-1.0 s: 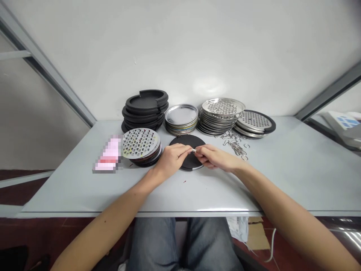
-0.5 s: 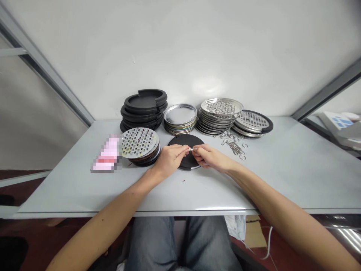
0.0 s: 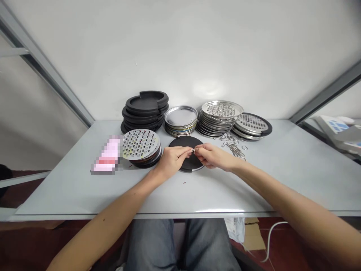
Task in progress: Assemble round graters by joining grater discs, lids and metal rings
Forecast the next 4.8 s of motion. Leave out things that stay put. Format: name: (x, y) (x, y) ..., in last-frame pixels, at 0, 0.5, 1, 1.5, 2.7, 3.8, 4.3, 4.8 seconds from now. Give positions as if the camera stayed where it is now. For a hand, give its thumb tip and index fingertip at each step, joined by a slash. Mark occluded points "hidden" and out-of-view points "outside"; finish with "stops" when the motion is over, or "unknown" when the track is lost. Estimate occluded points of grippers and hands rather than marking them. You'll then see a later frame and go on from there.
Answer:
small metal wire ring: (193, 151) (194, 149) (194, 151) (194, 149) (189, 148) (191, 139) (196, 133) (194, 136)
left hand: (190, 152)/(195, 152) (190, 150)/(195, 151) (191, 152)/(196, 153) (190, 151)/(191, 156) (187, 151)/(188, 157) (188, 144)/(190, 144) (193, 136)/(193, 136) (191, 139)/(191, 136)
right hand: (196, 153)/(201, 157) (196, 152)/(204, 154) (196, 155)/(205, 156) (197, 152)/(205, 157) (191, 152)/(199, 152) (193, 137)/(193, 146) (202, 129)/(197, 137) (197, 138)/(193, 140)

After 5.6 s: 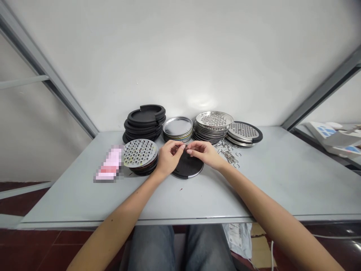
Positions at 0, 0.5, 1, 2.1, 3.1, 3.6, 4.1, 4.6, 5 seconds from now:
round metal grater with black lid: (187, 162) (187, 162) (187, 162) (186, 162) (188, 163) (188, 169) (193, 170) stops
small metal wire ring: (187, 147) (188, 141) (194, 141) (198, 140) (197, 142) (195, 144) (192, 147) (188, 150) (188, 149)
left hand: (184, 146)/(185, 146) (182, 145)/(184, 145) (184, 148)/(186, 149) (192, 164)/(190, 153) (202, 179)/(189, 154) (192, 168)/(188, 155) (193, 160)/(187, 158) (184, 150)/(186, 150) (184, 151)/(187, 148)
right hand: (188, 151)/(187, 150) (195, 142)/(191, 138) (196, 144)/(194, 138) (203, 142)/(199, 138) (200, 141)/(197, 140) (196, 145)/(195, 143) (194, 147)/(191, 146) (193, 149)/(190, 150) (194, 150)/(189, 148)

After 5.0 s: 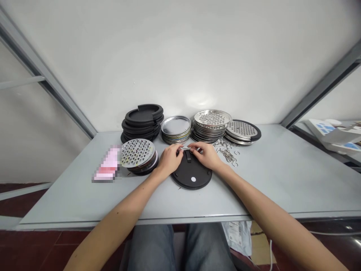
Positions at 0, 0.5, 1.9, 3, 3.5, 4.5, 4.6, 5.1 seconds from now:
left hand: (182, 150)/(185, 147) (184, 151)/(187, 148) (184, 150)/(188, 148) (184, 152)/(187, 146) (187, 155)/(187, 149) (191, 162)/(187, 148) stops

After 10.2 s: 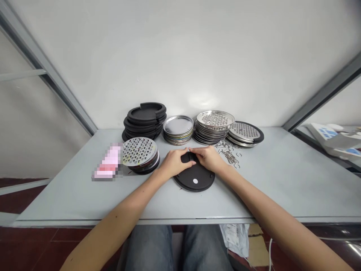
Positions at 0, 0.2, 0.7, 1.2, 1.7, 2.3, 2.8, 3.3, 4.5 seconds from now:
round metal grater with black lid: (194, 171) (194, 171) (194, 171) (194, 171) (195, 171) (194, 172) (195, 171) (196, 171) (196, 147)
small metal wire ring: (188, 150) (189, 150) (189, 150) (190, 150) (190, 150) (192, 150) (194, 150) hidden (183, 164)
left hand: (194, 163)/(191, 148) (195, 162)/(192, 148) (195, 163)/(192, 150) (195, 164)/(191, 149) (195, 163)/(191, 148) (195, 164)/(192, 150) (195, 163)/(193, 149) (195, 185)/(189, 148) (186, 151)/(183, 134)
right hand: (196, 153)/(186, 151) (196, 153)/(186, 152) (196, 153)/(186, 153) (198, 154)/(187, 153) (198, 154)/(188, 152) (199, 154)/(189, 152) (200, 152)/(193, 150) (197, 161)/(195, 144) (207, 154)/(201, 147)

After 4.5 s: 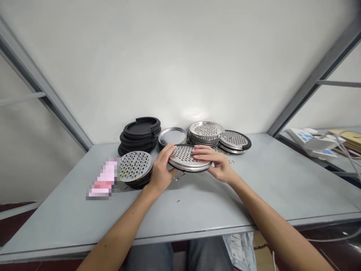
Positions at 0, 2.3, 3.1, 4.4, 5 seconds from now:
round metal grater with black lid: (190, 158) (242, 134) (239, 135) stops
right hand: (201, 164)/(195, 158) (248, 144)/(245, 136) (244, 144)/(240, 137) (248, 144)/(243, 136) (195, 172)/(188, 166)

